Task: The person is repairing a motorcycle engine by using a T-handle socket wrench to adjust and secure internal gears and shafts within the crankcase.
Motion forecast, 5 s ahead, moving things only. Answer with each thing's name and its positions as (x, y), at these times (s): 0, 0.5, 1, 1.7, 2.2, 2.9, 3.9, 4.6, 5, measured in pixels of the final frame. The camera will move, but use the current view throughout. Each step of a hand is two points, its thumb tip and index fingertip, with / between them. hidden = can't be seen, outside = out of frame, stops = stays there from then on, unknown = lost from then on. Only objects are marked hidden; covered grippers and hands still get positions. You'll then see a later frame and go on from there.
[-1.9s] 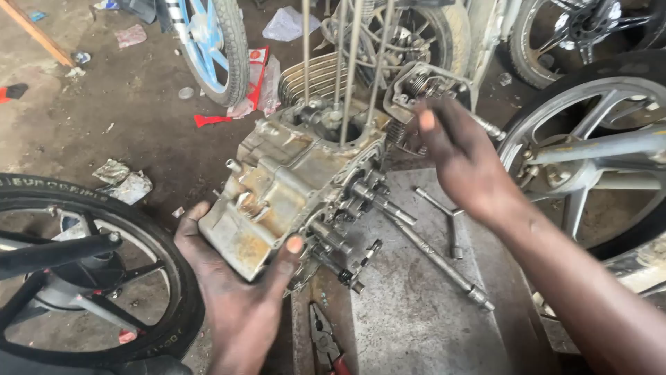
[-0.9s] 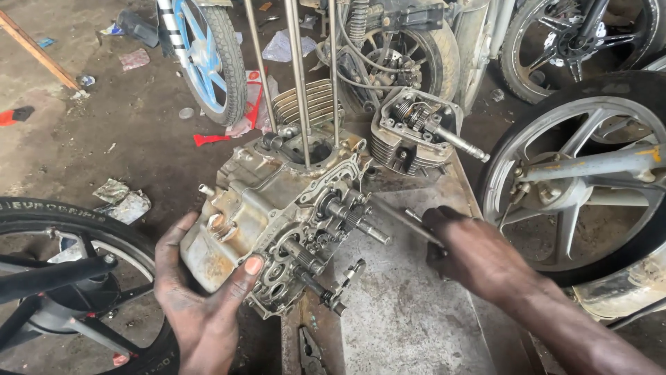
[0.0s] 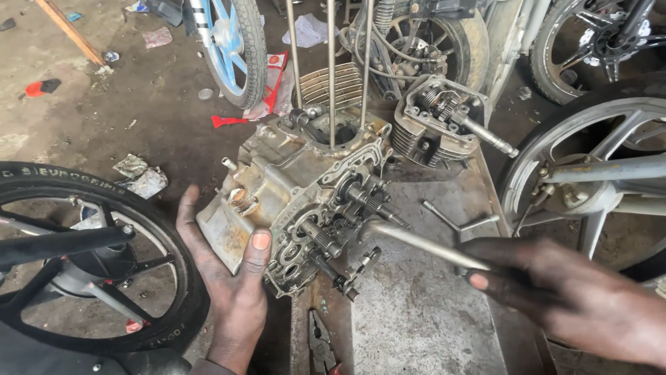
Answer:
engine crankcase with long studs: (297, 196) (298, 193) (294, 192) (294, 193) (292, 195) (298, 190) (318, 207) (297, 194) (294, 198)
L-shaped socket wrench: (453, 257) (421, 253) (424, 282) (430, 278) (449, 238) (431, 181) (441, 190) (439, 172) (457, 235)
gear shift shaft with spring and lever: (335, 277) (336, 275) (334, 273) (332, 272) (331, 276) (354, 271) (365, 275) (366, 245) (367, 248)
left hand: (261, 236)/(193, 189) (263, 231)/(212, 202) (265, 229)/(211, 206) (264, 228)/(213, 207) (261, 231)/(211, 208) (282, 225)/(216, 218) (246, 231)/(249, 197) (240, 224)/(248, 193) (252, 228)/(250, 203)
right hand: (476, 284)/(452, 275) (441, 281)/(419, 271) (451, 309)/(430, 275) (472, 306)/(446, 270) (446, 275)/(479, 292) (403, 200)/(418, 200) (409, 212)/(411, 198) (418, 181)/(414, 177) (455, 250)/(447, 243)

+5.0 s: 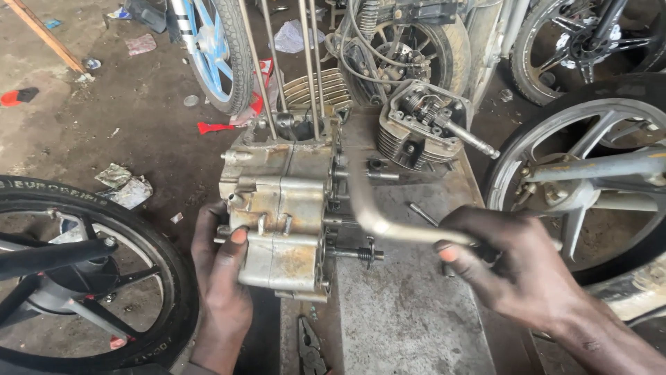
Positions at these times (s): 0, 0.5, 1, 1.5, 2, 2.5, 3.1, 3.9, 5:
engine crankcase with long studs: (281, 205) (278, 210) (289, 208) (278, 210) (280, 208) (279, 211) (271, 213) stops
L-shaped socket wrench: (442, 237) (434, 245) (467, 263) (452, 268) (439, 287) (432, 290) (432, 265) (450, 305) (438, 323)
left hand: (238, 237)/(236, 211) (238, 242)/(235, 217) (249, 231)/(246, 206) (231, 248)/(226, 214) (233, 246)/(233, 215) (231, 244)/(229, 219) (220, 256)/(227, 220) (225, 246)/(223, 225) (225, 252)/(228, 219)
right hand: (442, 253)/(434, 246) (438, 260)/(456, 278) (447, 274)/(465, 276) (430, 286)/(443, 277) (414, 294)/(423, 299) (410, 299)/(414, 295) (419, 275)/(421, 267) (457, 327)/(448, 325) (417, 334)/(443, 322)

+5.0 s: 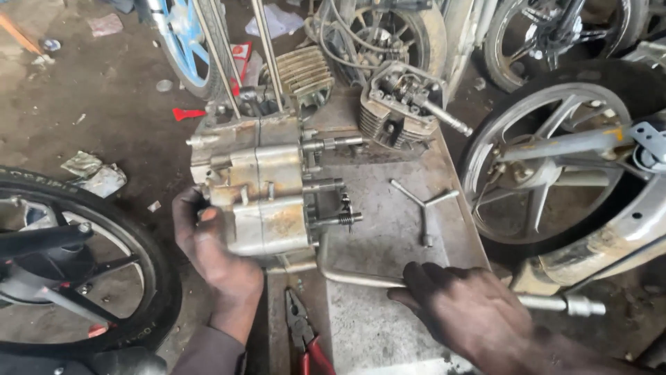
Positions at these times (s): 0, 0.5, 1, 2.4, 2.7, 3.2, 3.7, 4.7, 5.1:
engine crankcase with long studs: (256, 182) (257, 182) (258, 184) (259, 180) (260, 179) (257, 181) (256, 188) (271, 208) (264, 216)
L-shaped socket wrench: (416, 284) (427, 267) (420, 293) (398, 205) (396, 220) stops
gear shift shaft with spring and lever: (337, 220) (333, 217) (336, 217) (339, 208) (341, 210) (337, 210) (332, 213) (363, 196) (360, 204)
left hand: (212, 217)/(213, 189) (215, 214)/(211, 188) (215, 213)/(212, 191) (179, 184)/(204, 164) (154, 172)/(204, 162) (185, 163)/(230, 157) (187, 191)/(224, 179) (224, 204)/(240, 204) (223, 215)/(238, 212)
right hand: (397, 295)/(421, 284) (425, 276)/(431, 279) (406, 302)/(426, 295) (395, 216)/(406, 205) (378, 235)/(375, 229) (382, 203)/(371, 214) (335, 187)/(330, 193) (370, 159)/(366, 159) (372, 172)/(374, 168)

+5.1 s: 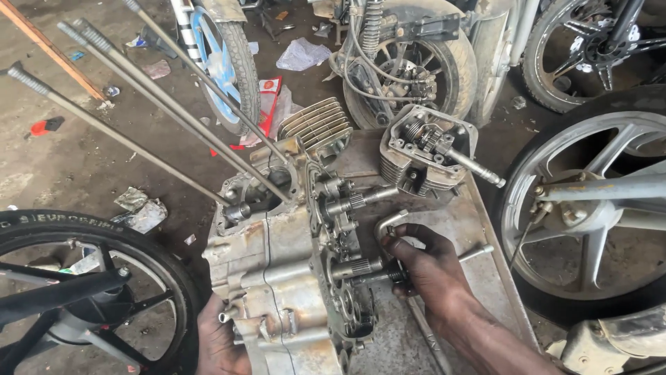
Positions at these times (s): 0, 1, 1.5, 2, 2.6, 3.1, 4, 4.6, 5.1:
gear shift shaft with spring and lever: (375, 278) (367, 287) (368, 287) (362, 290) (363, 288) (366, 289) (370, 287) (366, 291) (366, 290)
right hand: (387, 244)/(389, 236) (374, 251)/(370, 261) (371, 242)/(369, 259) (371, 277)/(354, 242) (388, 289)/(369, 255) (386, 294)/(371, 259) (375, 323)/(372, 277) (369, 274)/(364, 249) (375, 277)/(366, 251)

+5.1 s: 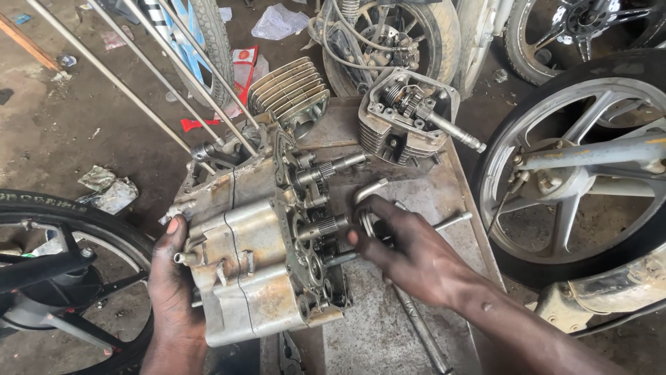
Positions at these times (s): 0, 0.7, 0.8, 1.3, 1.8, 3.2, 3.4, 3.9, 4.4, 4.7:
right hand: (353, 244)/(344, 219) (356, 214)/(351, 211) (356, 222)/(351, 206) (360, 216)/(356, 211) (359, 220)/(359, 206) (372, 277)/(353, 219) (371, 264)/(370, 226) (364, 233)/(372, 239) (362, 215)/(370, 239) (372, 257)/(379, 232)

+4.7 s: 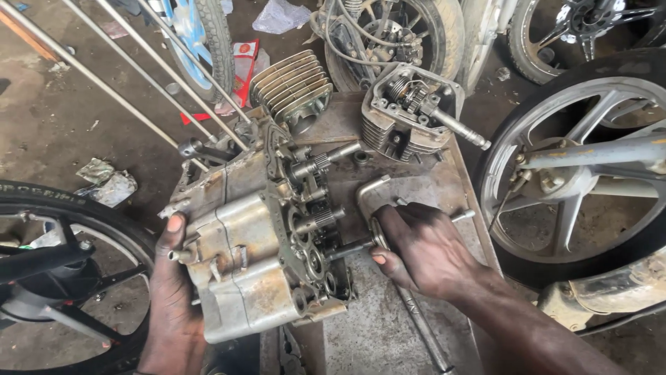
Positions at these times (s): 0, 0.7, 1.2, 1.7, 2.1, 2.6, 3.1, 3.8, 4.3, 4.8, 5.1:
L-shaped socket wrench: (402, 292) (402, 292) (402, 292) (402, 292) (402, 292) (402, 292) (402, 292) (397, 264) (397, 267) (396, 272) (398, 274)
gear shift shaft with spring and lever: (352, 248) (360, 245) (435, 198) (395, 197) (376, 218) (363, 245) (366, 284) stops
right hand: (375, 253)/(382, 228) (394, 242)/(401, 228) (501, 154)/(482, 204) (409, 201)/(429, 223) (383, 259)/(393, 258) (373, 290)/(398, 287) (375, 294)/(384, 300) (384, 275)/(400, 277) (387, 281)/(399, 290) (387, 289)/(398, 293) (386, 300)/(392, 300)

